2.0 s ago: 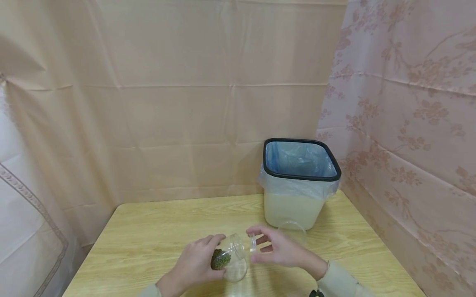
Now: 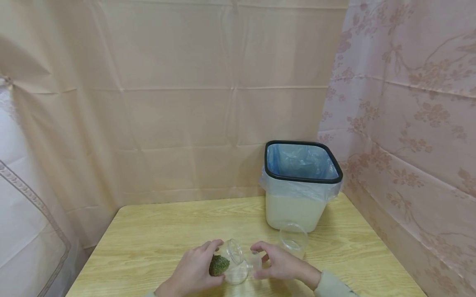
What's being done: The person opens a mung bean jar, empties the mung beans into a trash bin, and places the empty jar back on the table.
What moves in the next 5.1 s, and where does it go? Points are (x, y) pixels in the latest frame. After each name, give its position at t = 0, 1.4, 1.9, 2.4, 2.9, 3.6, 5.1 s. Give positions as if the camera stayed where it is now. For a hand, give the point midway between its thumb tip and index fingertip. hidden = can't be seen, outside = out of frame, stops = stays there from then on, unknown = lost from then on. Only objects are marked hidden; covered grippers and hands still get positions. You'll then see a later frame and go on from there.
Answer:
clear plastic jar: (225, 258) (224, 261) (223, 266) (223, 267) (226, 259) (234, 237) (266, 167)
left hand: (225, 259) (224, 262) (223, 266) (224, 268) (226, 259) (233, 238) (262, 170)
right hand: (253, 261) (259, 270) (261, 270) (261, 268) (257, 261) (264, 244) (313, 170)

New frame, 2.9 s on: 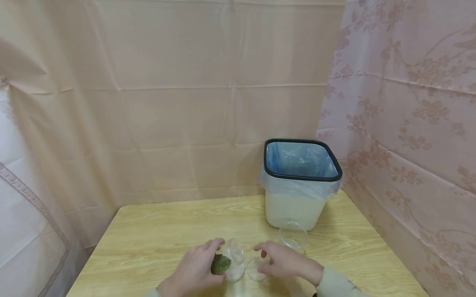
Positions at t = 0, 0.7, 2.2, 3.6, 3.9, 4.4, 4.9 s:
clear plastic jar: (226, 257) (233, 236) (265, 166) (272, 157) (273, 157) stops
left hand: (226, 258) (233, 237) (261, 169) (268, 159) stops
right hand: (256, 259) (264, 243) (312, 168) (331, 162) stops

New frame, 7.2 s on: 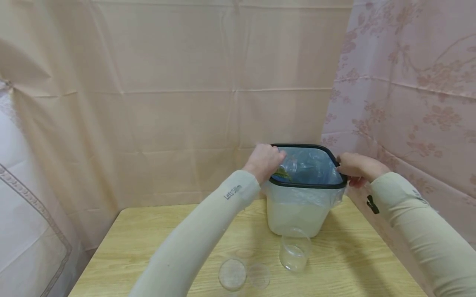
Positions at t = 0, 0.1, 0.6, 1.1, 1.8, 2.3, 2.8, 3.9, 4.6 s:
left hand: (275, 161) (275, 161) (277, 160) (279, 161) (280, 158) stops

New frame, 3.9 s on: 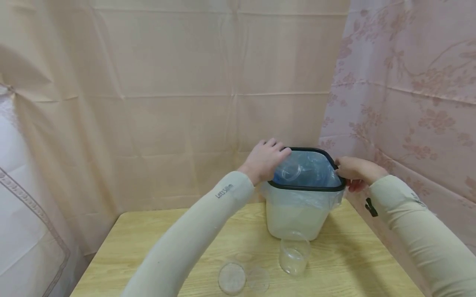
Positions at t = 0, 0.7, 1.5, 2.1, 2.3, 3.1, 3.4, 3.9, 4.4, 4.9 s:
clear plastic jar: (282, 163) (283, 160) (278, 166) (279, 163) (277, 163) (253, 163) (245, 164) (232, 165) (223, 165) (220, 169)
left hand: (283, 160) (282, 162) (279, 164) (279, 164) (276, 165) (251, 163) (243, 164) (230, 165) (222, 165) (217, 172)

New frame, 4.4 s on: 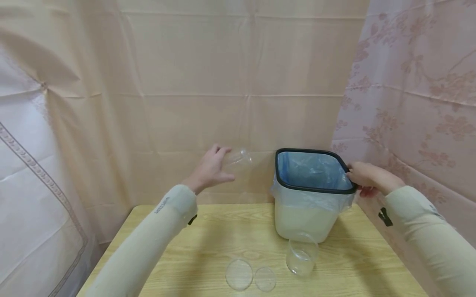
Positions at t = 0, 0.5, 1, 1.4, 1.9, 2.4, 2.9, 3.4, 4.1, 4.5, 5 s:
clear plastic jar: (235, 163) (231, 167) (227, 175) (220, 181) (211, 196) (210, 211) (211, 224) (210, 229) stops
left hand: (234, 163) (229, 170) (226, 179) (222, 187) (215, 200) (217, 211) (215, 223) (214, 228) (217, 230) stops

